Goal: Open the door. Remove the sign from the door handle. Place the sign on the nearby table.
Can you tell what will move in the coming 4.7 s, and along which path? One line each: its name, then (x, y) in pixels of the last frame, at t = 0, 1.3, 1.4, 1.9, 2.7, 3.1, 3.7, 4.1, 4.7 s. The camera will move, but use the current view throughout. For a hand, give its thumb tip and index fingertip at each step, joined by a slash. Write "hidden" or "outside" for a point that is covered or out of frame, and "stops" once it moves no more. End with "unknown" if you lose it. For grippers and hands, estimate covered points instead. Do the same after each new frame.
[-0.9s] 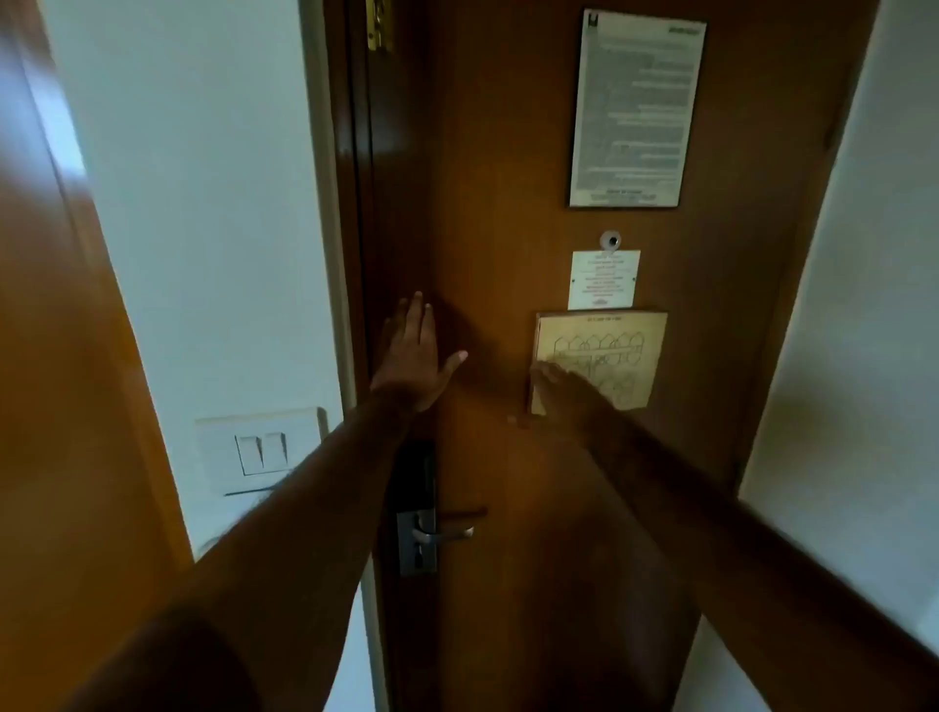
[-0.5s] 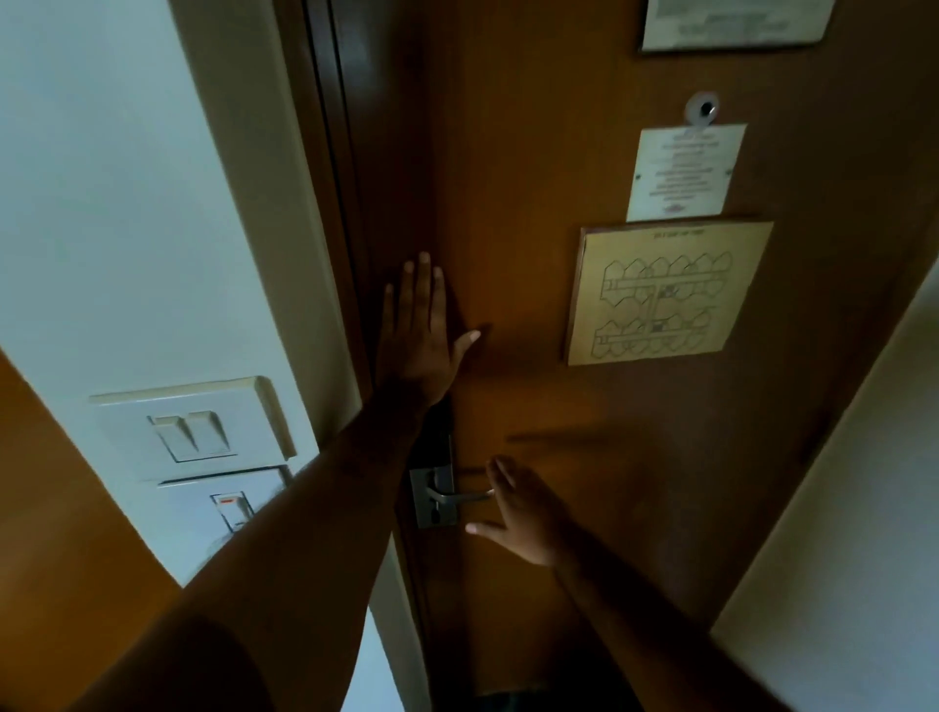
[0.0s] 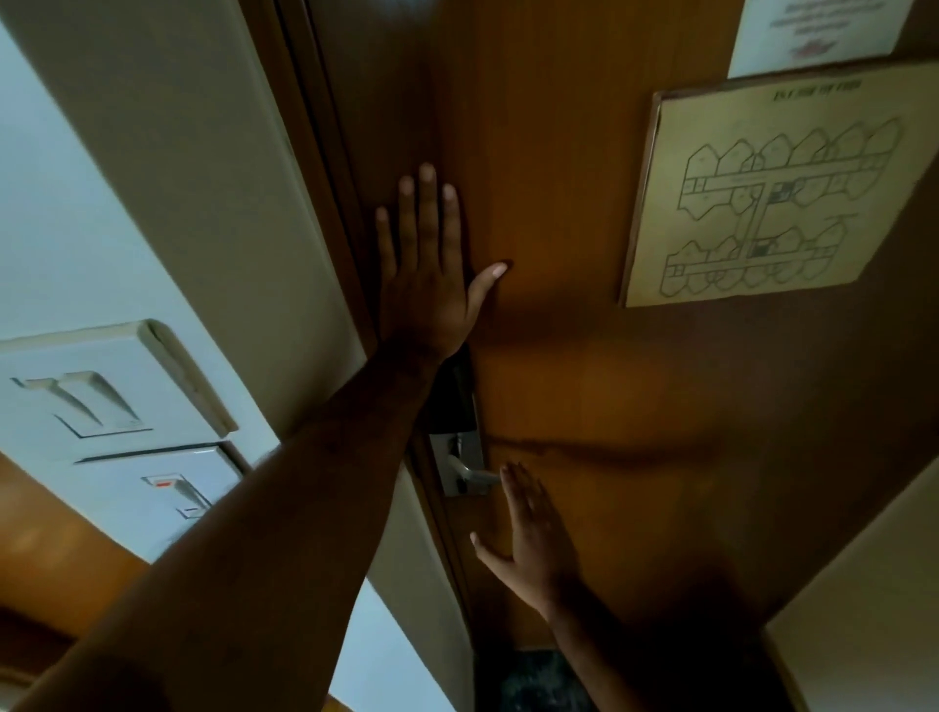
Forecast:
brown wooden door: (675, 228) (869, 377) (932, 392) hidden hidden hidden outside stops
left hand: (495, 256)/(432, 190) (405, 707)/(386, 550) outside/(409, 615) outside outside outside outside unknown
right hand: (468, 533)/(506, 462) outside/(640, 707) outside unknown

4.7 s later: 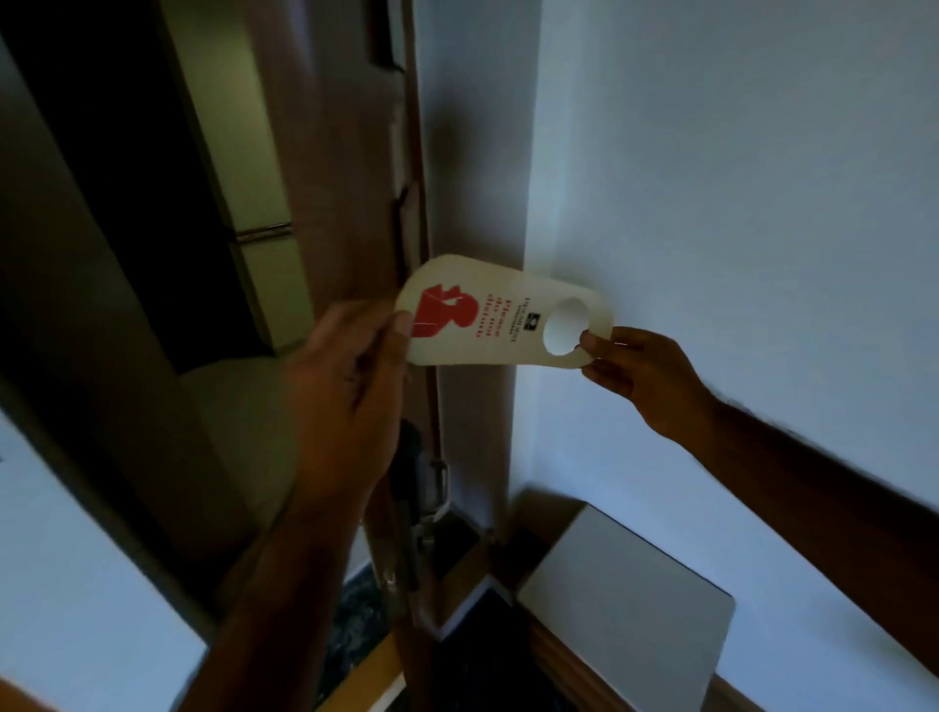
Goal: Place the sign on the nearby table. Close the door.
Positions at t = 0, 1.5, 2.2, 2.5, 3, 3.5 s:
brown wooden door: (359, 250) (359, 250) (359, 250) (359, 250) (359, 250) (384, 271)
do-not-disturb hanger sign: (502, 316) (620, 606) (620, 606) hidden hidden hidden
left hand: (396, 316)/(404, 301) (571, 577)/(560, 568) (601, 309)/(561, 272) (612, 258)/(559, 210) (546, 281)/(499, 211) (413, 385)/(391, 323)
right hand: (588, 338)/(583, 331) (645, 590)/(668, 570) (665, 322)/(693, 280) (686, 259)/(725, 205) (563, 345)/(573, 285) (450, 504)/(433, 443)

